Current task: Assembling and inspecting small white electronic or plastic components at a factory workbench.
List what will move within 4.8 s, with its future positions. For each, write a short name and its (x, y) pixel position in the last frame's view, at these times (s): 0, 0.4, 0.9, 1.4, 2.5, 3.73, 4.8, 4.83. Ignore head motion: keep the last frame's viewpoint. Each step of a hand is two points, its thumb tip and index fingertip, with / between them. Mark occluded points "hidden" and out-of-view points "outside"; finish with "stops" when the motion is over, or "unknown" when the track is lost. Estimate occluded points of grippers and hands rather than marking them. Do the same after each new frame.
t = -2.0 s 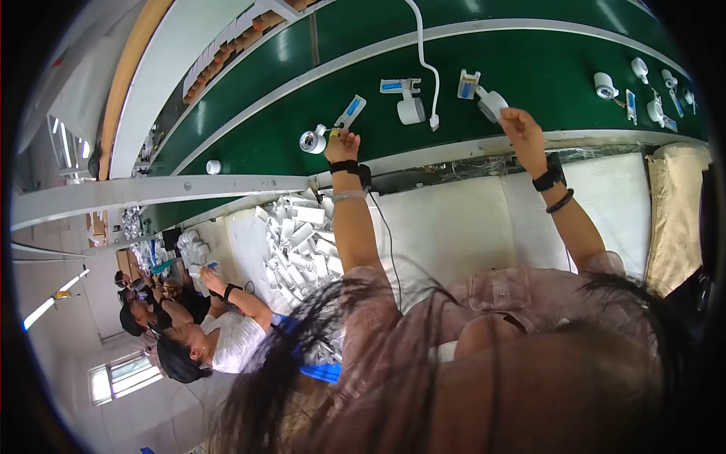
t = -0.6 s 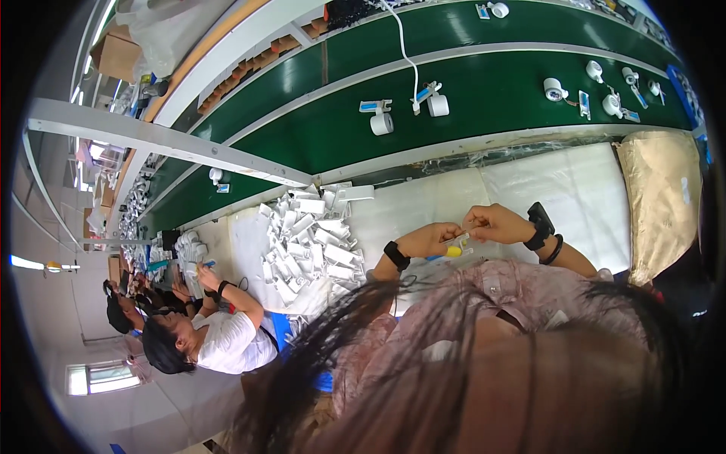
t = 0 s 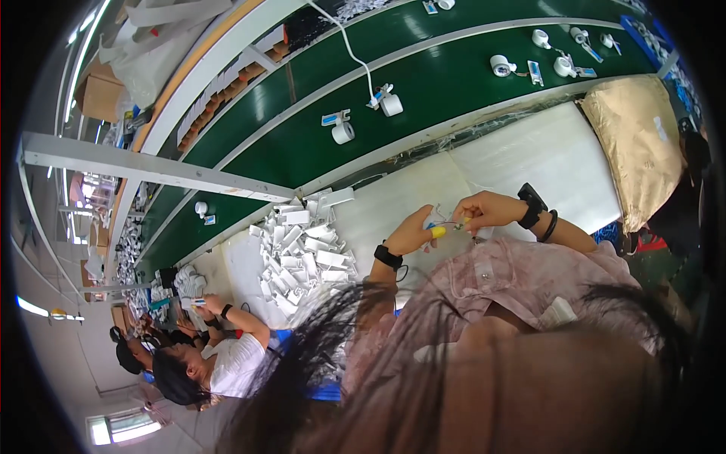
white mini fan assembly with blue battery: (445, 226) (446, 209) (458, 205) (462, 209) (466, 208) (474, 219) (494, 202) (497, 199)
left hand: (440, 234)/(442, 219) (437, 203)/(443, 201) (450, 208)/(456, 193) (454, 217)/(460, 198) (467, 218)/(466, 204) (475, 224)/(474, 215) (494, 215)/(491, 205) (496, 213)/(492, 204)
right hand: (465, 228)/(457, 224) (462, 205)/(466, 199) (475, 208)/(474, 200) (472, 213)/(472, 207) (476, 214)/(475, 208) (482, 224)/(480, 218) (500, 218)/(498, 210) (503, 215)/(501, 207)

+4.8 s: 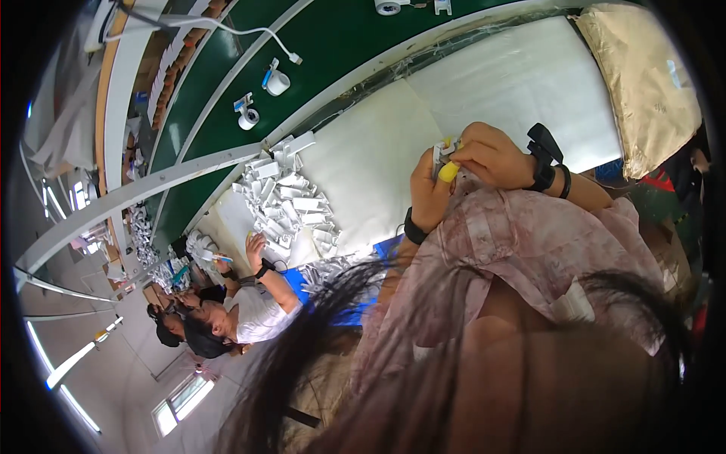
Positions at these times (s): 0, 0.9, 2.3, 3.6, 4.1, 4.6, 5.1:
white mini fan assembly with blue battery: (445, 154) (506, 105) (476, 96) (284, 52) stops
white mini fan assembly with blue battery: (399, 7) (399, 7) (399, 7) (360, 29) (393, 60) (427, 95) (443, 90)
left hand: (452, 162)/(450, 148) (474, 145)/(471, 131) (427, 111)/(436, 109) (401, 87)/(403, 80) (411, 95)/(411, 88) (423, 115)/(433, 112) (420, 110)/(429, 106)
right hand: (461, 164)/(455, 158) (484, 149)/(484, 141) (483, 131)/(479, 123) (403, 53)/(405, 41) (423, 104)/(427, 98) (442, 112)/(434, 101) (456, 111)/(455, 103)

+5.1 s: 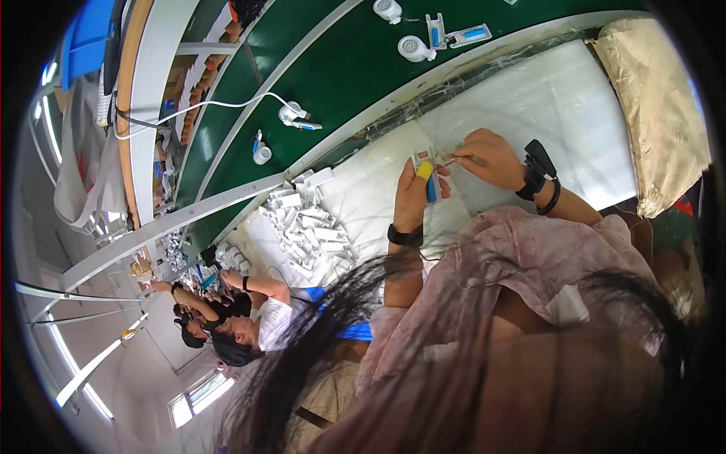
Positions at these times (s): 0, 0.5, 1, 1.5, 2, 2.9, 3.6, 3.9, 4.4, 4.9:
white mini fan assembly with blue battery: (430, 173) (447, 160) (450, 160) (451, 155) (447, 152) (450, 152) (451, 157) (449, 155) (450, 154) (436, 141)
left hand: (425, 163)/(435, 156) (446, 167)/(450, 148) (452, 178)/(455, 152) (462, 168)/(457, 151) (454, 163)/(454, 148) (467, 168)/(457, 149) (468, 172)/(460, 154) (467, 171)/(462, 156) (464, 168)/(465, 156) (448, 157)/(456, 152)

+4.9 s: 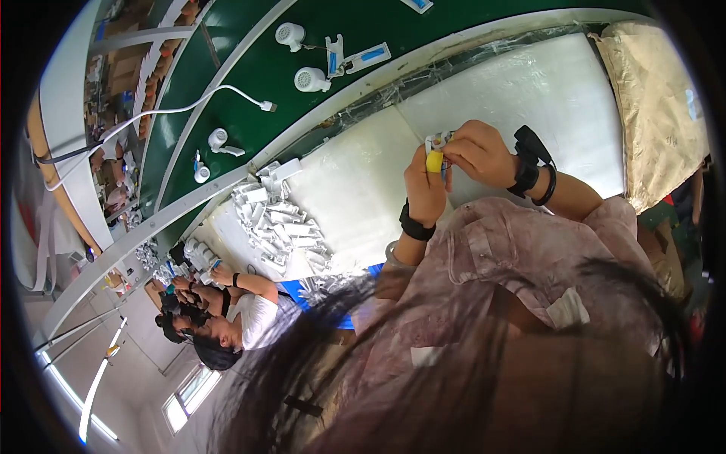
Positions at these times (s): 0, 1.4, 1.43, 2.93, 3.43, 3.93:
white mini fan assembly with blue battery: (439, 150) outside stops
white mini fan assembly with blue battery: (328, 74) (328, 74) (274, 94) (445, 191) (441, 170) (453, 162)
left hand: (437, 153)/(445, 147) (326, 86)/(313, 94) (327, 81)/(309, 94) (421, 157)/(411, 134) (429, 148)/(429, 133) (446, 165)/(447, 140)
right hand: (449, 155)/(449, 149) (440, 130)/(432, 124) (441, 133)/(433, 128) (458, 181)/(451, 175) (462, 145)/(462, 140) (462, 155)/(461, 149)

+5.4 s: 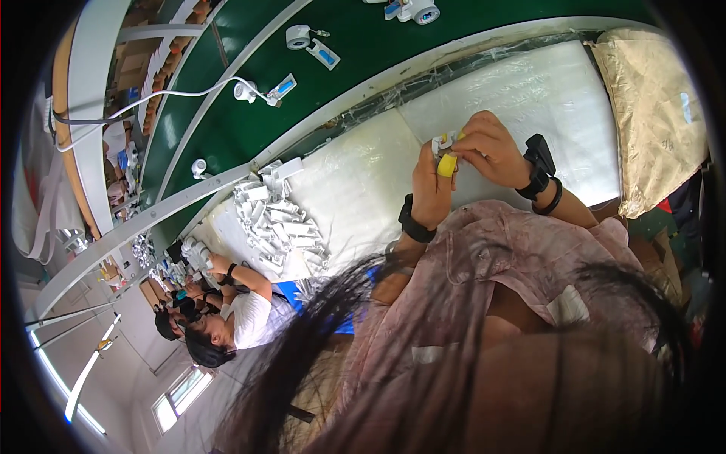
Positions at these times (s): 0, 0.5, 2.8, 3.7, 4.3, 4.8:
white mini fan assembly with blue battery: (445, 148) (440, 146) (397, 20) stops
white mini fan assembly with blue battery: (260, 91) (260, 91) (440, 167) (430, 164) (444, 159) (441, 154)
left hand: (449, 156)/(447, 143) (433, 143)/(441, 139) (453, 175)/(439, 141) (427, 164)/(426, 146) (443, 174)/(441, 146) (444, 171)/(439, 145)
right hand: (462, 153)/(458, 146) (453, 144)/(452, 140) (446, 164)/(452, 173) (453, 154)/(453, 149) stops

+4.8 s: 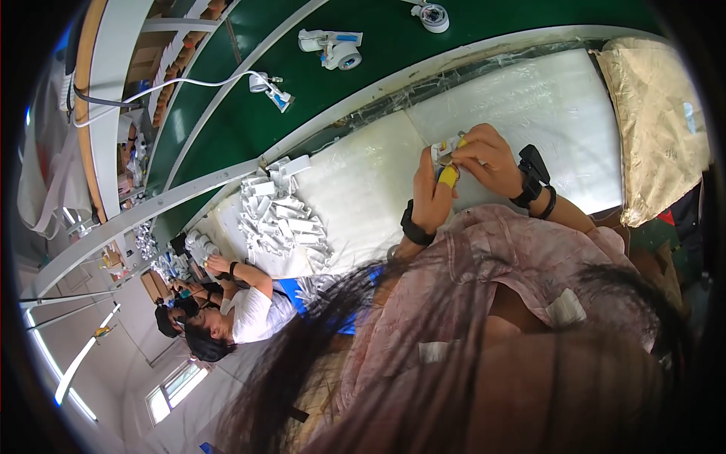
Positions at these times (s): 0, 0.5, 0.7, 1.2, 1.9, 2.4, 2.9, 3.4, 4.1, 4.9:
white mini fan assembly with blue battery: (445, 154) (446, 156) (448, 156) (449, 95) outside outside outside outside outside hidden
white mini fan assembly with blue battery: (268, 90) (268, 90) (268, 90) (268, 90) (227, 112) (234, 111) (363, 212) (408, 198) (433, 172) (434, 160)
left hand: (449, 173)/(444, 147) (452, 165)/(448, 146) (449, 163)/(449, 149) (360, 126)/(358, 115) (258, 115)/(256, 121) (304, 135)/(309, 128) (412, 167)/(417, 156) (430, 157)/(431, 143) (451, 175)/(449, 147) (455, 166)/(450, 147)
right hand: (459, 162)/(458, 154) (461, 162)/(458, 157) (460, 164)/(459, 158) (466, 91)/(465, 89) (458, 55)/(452, 50) (429, 126)/(417, 113) (447, 187)/(438, 190) (462, 151)/(462, 145) (464, 159)/(459, 154) (463, 162)/(461, 155)

